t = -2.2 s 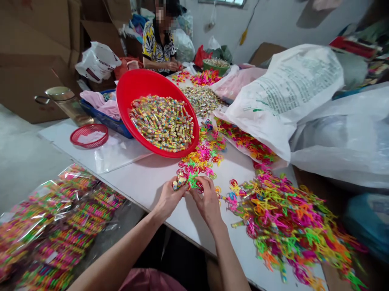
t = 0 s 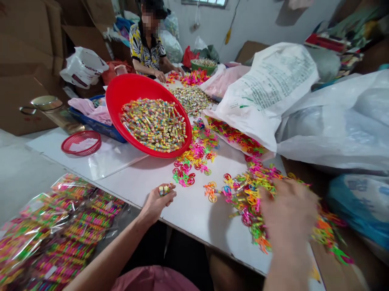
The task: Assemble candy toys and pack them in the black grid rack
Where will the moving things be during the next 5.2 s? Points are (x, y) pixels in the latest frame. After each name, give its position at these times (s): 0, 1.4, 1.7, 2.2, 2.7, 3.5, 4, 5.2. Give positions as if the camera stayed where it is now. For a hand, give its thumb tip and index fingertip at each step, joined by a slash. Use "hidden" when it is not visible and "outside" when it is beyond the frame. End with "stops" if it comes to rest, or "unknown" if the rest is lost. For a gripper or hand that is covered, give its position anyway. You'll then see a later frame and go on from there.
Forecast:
bunch of striped candy tubes: (165, 190) (171, 191) (176, 198) (179, 208) (180, 211) (177, 176) (189, 200) (143, 192)
green plastic toy bicycle: hidden (197, 194) (190, 204) (195, 212) (195, 208) hidden hidden hidden
yellow plastic toy bicycle: hidden hidden hidden hidden hidden (207, 163) (205, 164) (159, 186)
left hand: (178, 192)/(177, 187) (177, 185)/(178, 191) (188, 198)/(188, 198) (191, 208)/(191, 209) (194, 208)/(195, 207) (184, 177)/(184, 176) (199, 199)/(203, 201) (153, 187)/(154, 188)
right hand: (254, 182)/(260, 178) (203, 188)/(202, 191) (194, 195)/(198, 203) (197, 203)/(202, 213) (197, 203)/(198, 210) (215, 162)/(210, 162) (209, 157)/(208, 158) (168, 181)/(168, 181)

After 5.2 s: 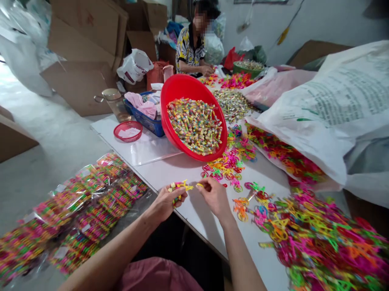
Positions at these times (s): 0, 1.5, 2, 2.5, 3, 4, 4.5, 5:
bunch of striped candy tubes: (176, 189) (195, 200) (197, 203) (205, 205) (209, 212) (204, 222) (207, 215) (221, 198)
yellow plastic toy bicycle: (191, 187) (216, 207) (216, 210) (225, 213) (230, 229) (220, 223) hidden hidden
left hand: (187, 187)/(186, 187) (212, 207)/(207, 206) (215, 210)/(208, 212) (221, 211)/(220, 208) (224, 223)/(221, 215) (220, 232)/(216, 228) (225, 215)/(221, 208) (227, 201)/(225, 195)
right hand: (200, 184)/(200, 184) (223, 211)/(223, 207) (223, 213)/(221, 210) (237, 217)/(234, 213) (231, 225)/(224, 229) unknown

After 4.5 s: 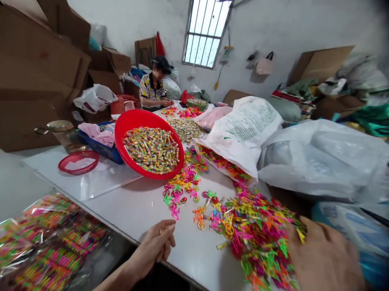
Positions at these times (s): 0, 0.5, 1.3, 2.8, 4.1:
bunch of striped candy tubes: (163, 231) (176, 210) (176, 204) hidden hidden
green plastic toy bicycle: hidden (196, 182) (185, 216) (191, 223) hidden
left hand: (177, 224)/(178, 220) (180, 211)/(180, 206) (182, 205)/(182, 200) (188, 234)/(188, 235) (160, 149)/(163, 144)

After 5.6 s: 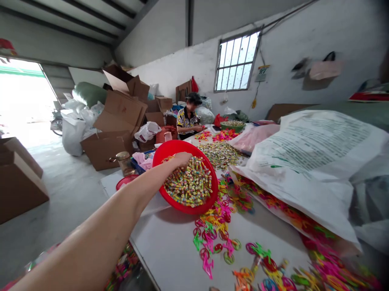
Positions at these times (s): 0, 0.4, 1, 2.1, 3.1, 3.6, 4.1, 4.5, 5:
bunch of striped candy tubes: hidden (194, 169) (214, 221) (207, 263) (190, 265) (197, 244) (190, 239) (182, 234) (179, 239)
pink plastic toy bicycle: hidden hidden hidden hidden (225, 222) (212, 233) (211, 234) (207, 243) (204, 248)
left hand: (191, 163)/(190, 159) (197, 172)/(196, 170) (217, 204)/(222, 208) (210, 268)/(218, 259) (199, 273)/(202, 256) (203, 232)/(203, 235) (202, 241)/(202, 234) (195, 240)/(192, 226) (190, 247)/(188, 232)

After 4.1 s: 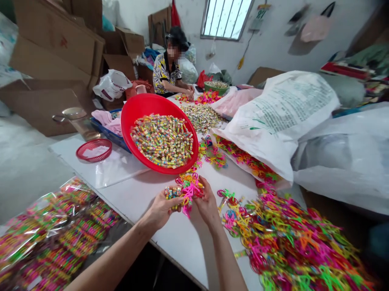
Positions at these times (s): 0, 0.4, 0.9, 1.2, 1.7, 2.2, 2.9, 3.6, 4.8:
bunch of striped candy tubes: (173, 196) (165, 194) (162, 199) (168, 208) (171, 214) (173, 225) (185, 219) (170, 195) (184, 226)
pink plastic toy bicycle: (193, 190) (189, 198) (186, 202) (190, 212) (196, 227) (190, 233) hidden hidden hidden
pink plastic toy bicycle: hidden hidden hidden hidden hidden hidden (201, 187) (187, 204) (197, 233)
left hand: (184, 198)/(184, 191) (178, 197)/(175, 186) (173, 204)/(171, 192) (178, 210)/(180, 201) (182, 217)/(183, 208) (186, 233)/(186, 228) (191, 219)/(191, 220) (183, 197)/(180, 192) (192, 231)/(193, 229)
right hand: (194, 192)/(198, 178) (191, 199)/(189, 205) (195, 189)/(195, 186) (186, 216)/(185, 197) (198, 225)/(198, 233) (192, 225)/(194, 234) (224, 201)/(227, 195) (190, 210)/(188, 202) (196, 224)/(199, 235)

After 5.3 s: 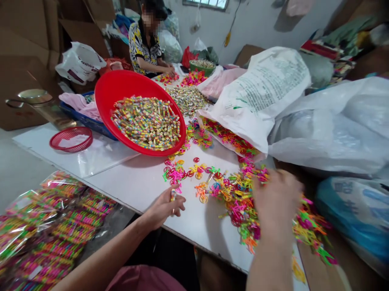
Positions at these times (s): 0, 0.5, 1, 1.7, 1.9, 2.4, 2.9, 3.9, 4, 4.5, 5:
bunch of striped candy tubes: (173, 198) (170, 187) (179, 185) (178, 192) (180, 195) (178, 187) (168, 178) (180, 188) (179, 190) (179, 195) (177, 209)
yellow plastic toy bicycle: (196, 171) (183, 177) (193, 181) (191, 197) (192, 200) (255, 189) hidden hidden hidden hidden hidden
orange-yellow plastic toy bicycle: hidden hidden hidden (194, 175) (194, 175) (194, 175) (191, 179) (193, 194) (193, 194) (190, 201) (188, 204)
left hand: (186, 198)/(183, 186) (176, 175)/(177, 179) (186, 187)/(188, 189) (188, 200)/(184, 195) (188, 201)/(185, 198) (185, 189)/(186, 186) (176, 178)/(175, 181) (186, 189)/(186, 189) (187, 192)/(185, 192) (187, 200)/(189, 191) (192, 208)/(197, 206)
right hand: (247, 176)/(251, 170) (192, 174)/(186, 171) (197, 183)/(194, 183) (193, 194)/(196, 202) (194, 193)/(198, 204) (256, 189)/(255, 189) (198, 181)/(192, 177) (187, 195)/(193, 201) (186, 197)/(191, 204) (191, 201)/(191, 211) (190, 205)/(191, 215)

